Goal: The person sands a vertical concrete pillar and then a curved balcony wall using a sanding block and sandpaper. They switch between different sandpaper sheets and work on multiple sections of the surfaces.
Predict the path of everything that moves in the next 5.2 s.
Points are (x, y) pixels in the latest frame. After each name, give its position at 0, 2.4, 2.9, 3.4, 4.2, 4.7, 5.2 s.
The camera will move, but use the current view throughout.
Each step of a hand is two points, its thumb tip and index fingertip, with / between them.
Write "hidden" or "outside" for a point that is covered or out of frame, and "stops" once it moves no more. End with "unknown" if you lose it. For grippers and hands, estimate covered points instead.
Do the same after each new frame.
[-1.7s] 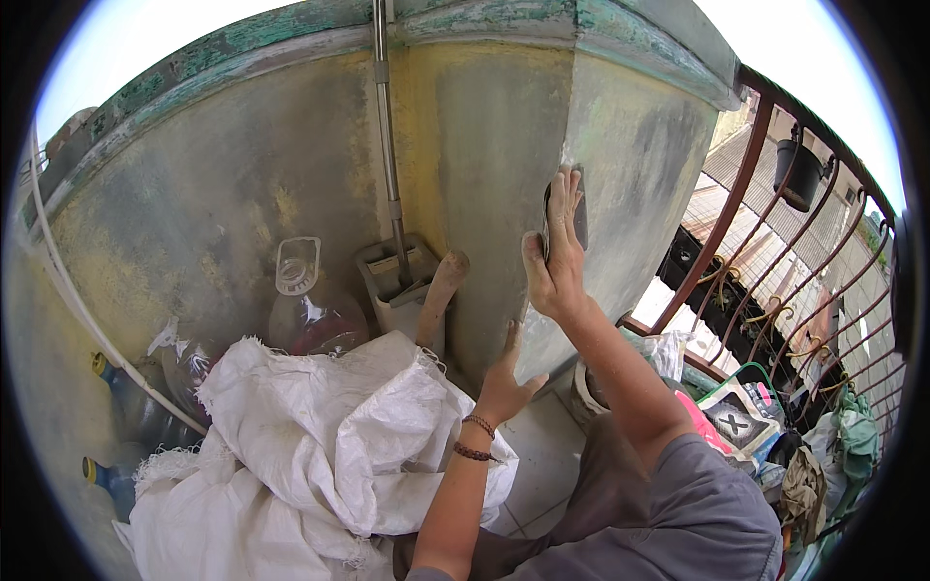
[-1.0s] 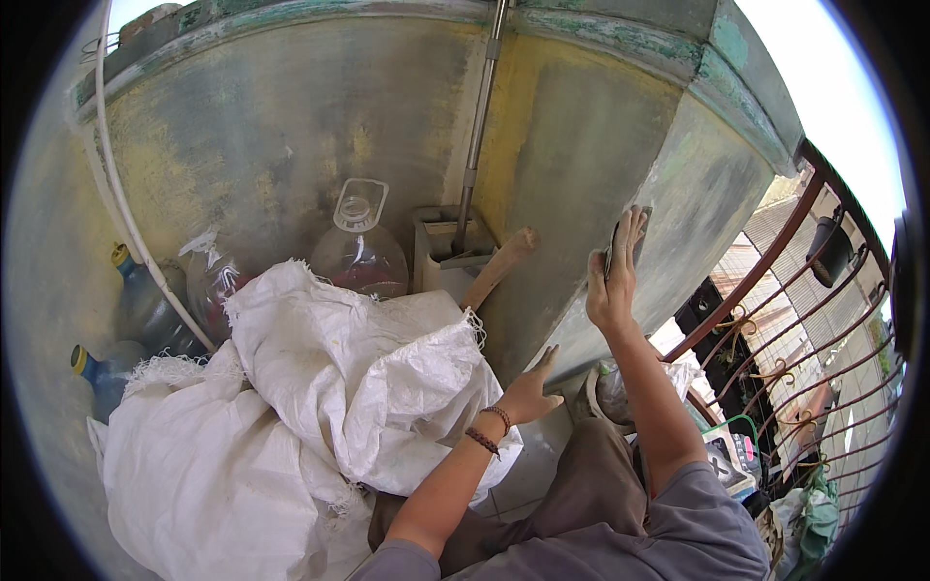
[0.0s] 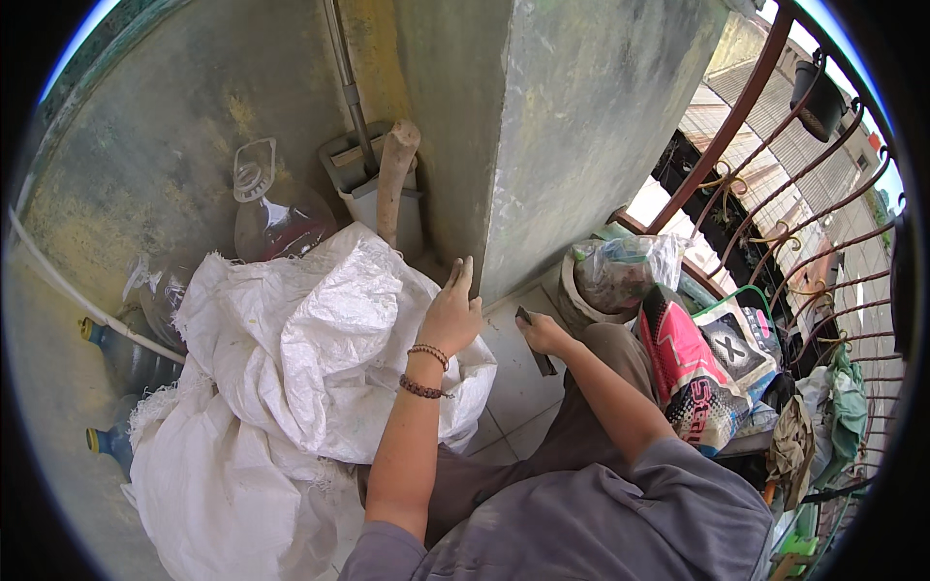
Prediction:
grey folded sandpaper: (536, 343) (498, 310) (509, 318) (544, 391) (231, 439) hidden hidden
left hand: (474, 302)/(464, 257) (498, 316)/(483, 322) (504, 314)/(489, 333) (530, 391)/(525, 403) (168, 430)/(191, 440) unknown

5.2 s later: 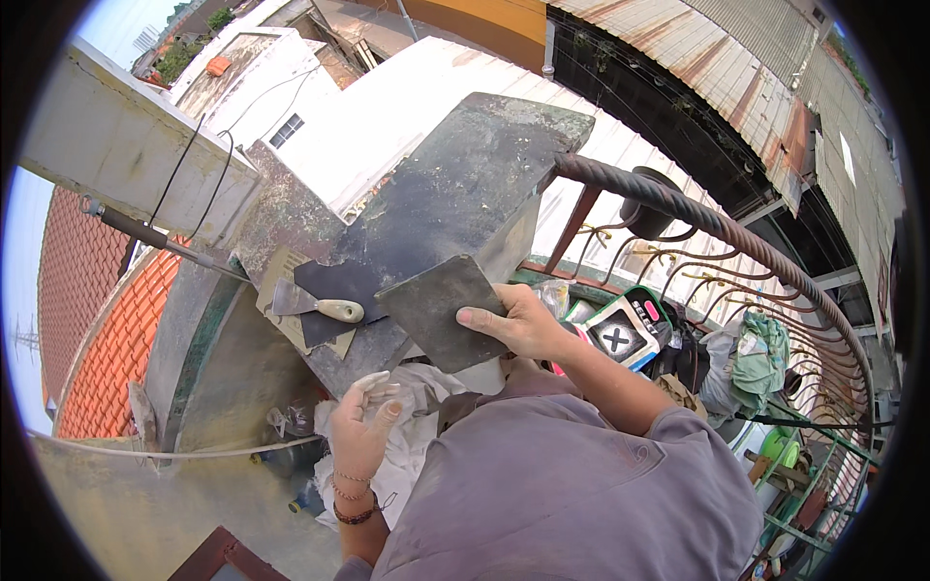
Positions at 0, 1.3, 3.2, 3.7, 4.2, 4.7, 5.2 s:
grey folded sandpaper: (445, 312) (630, 176) (455, 362) (421, 447) (424, 456) (426, 462) (437, 464)
white woven sack: (400, 436) (400, 436) (400, 436) (400, 436) (369, 438) (384, 436) (394, 442)
left hand: (400, 402)/(394, 380) (395, 525)/(421, 480) (420, 481)/(410, 464) (420, 452)/(426, 450) (450, 428)/(448, 425) (418, 457)/(410, 458) (433, 461)/(424, 461)
right hand: (462, 317)/(461, 314) (643, 170)/(642, 165) (470, 363)/(450, 351) (440, 376)/(448, 375) (404, 450)/(402, 450) (442, 363)/(444, 356) (432, 348)/(437, 330)

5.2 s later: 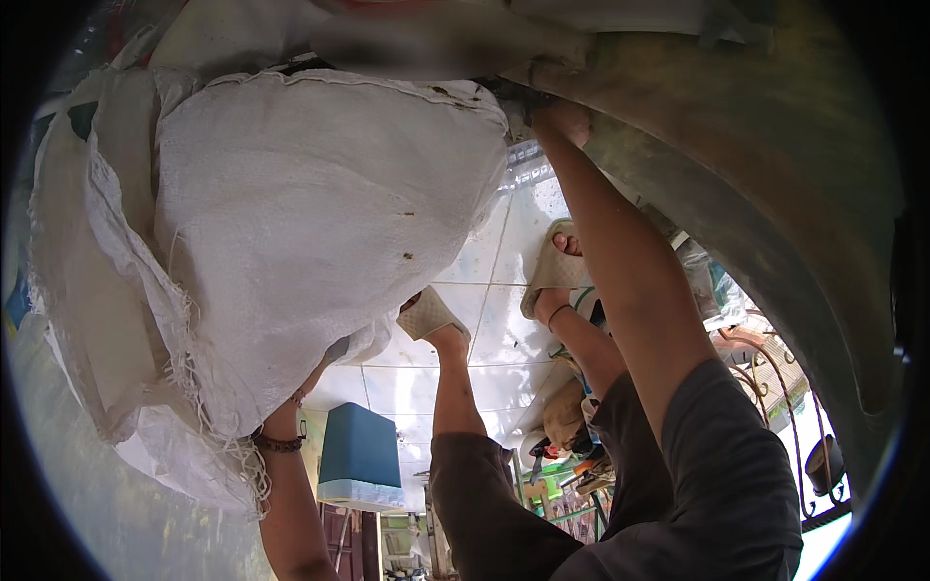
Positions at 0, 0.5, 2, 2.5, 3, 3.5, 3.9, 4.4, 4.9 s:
grey folded sandpaper: (334, 350) (474, 418) hidden hidden hidden hidden hidden hidden hidden
black scuffed folded sandpaper: (523, 107) (690, 371) hidden hidden hidden hidden hidden hidden hidden
white woven sack: (269, 240) (143, 315) stops
left hand: (332, 339)/(306, 308) (477, 432)/(471, 408) unknown
right hand: (525, 98)/(565, 88) (631, 359)/(636, 324) unknown

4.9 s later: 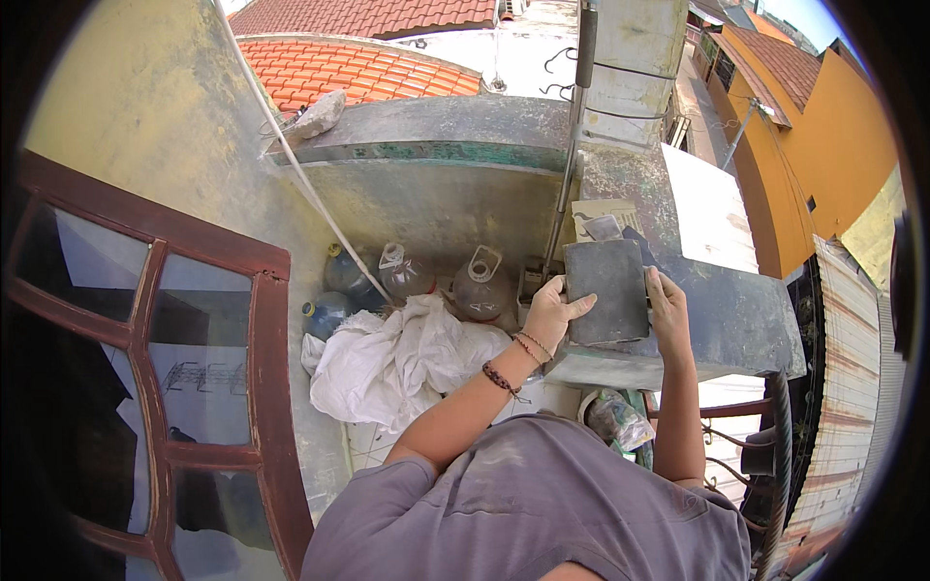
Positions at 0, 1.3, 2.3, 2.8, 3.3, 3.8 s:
grey folded sandpaper: (606, 290) (617, 262) (619, 265) (626, 277) (624, 282) (622, 287)
putty knife with pale handle: (604, 229) (691, 277) (676, 353) (666, 349) (651, 336) (648, 350)
left hand: (589, 297)/(584, 280) (624, 269)/(612, 234) (636, 308)/(633, 259) (628, 315)/(636, 277) (635, 290)/(641, 268) (638, 290)/(643, 266)
right hand: (637, 277)/(637, 269) (693, 309)/(698, 307) (675, 383)/(687, 360) (664, 393)/(674, 364) (644, 385)/(651, 358) (641, 385)/(652, 359)

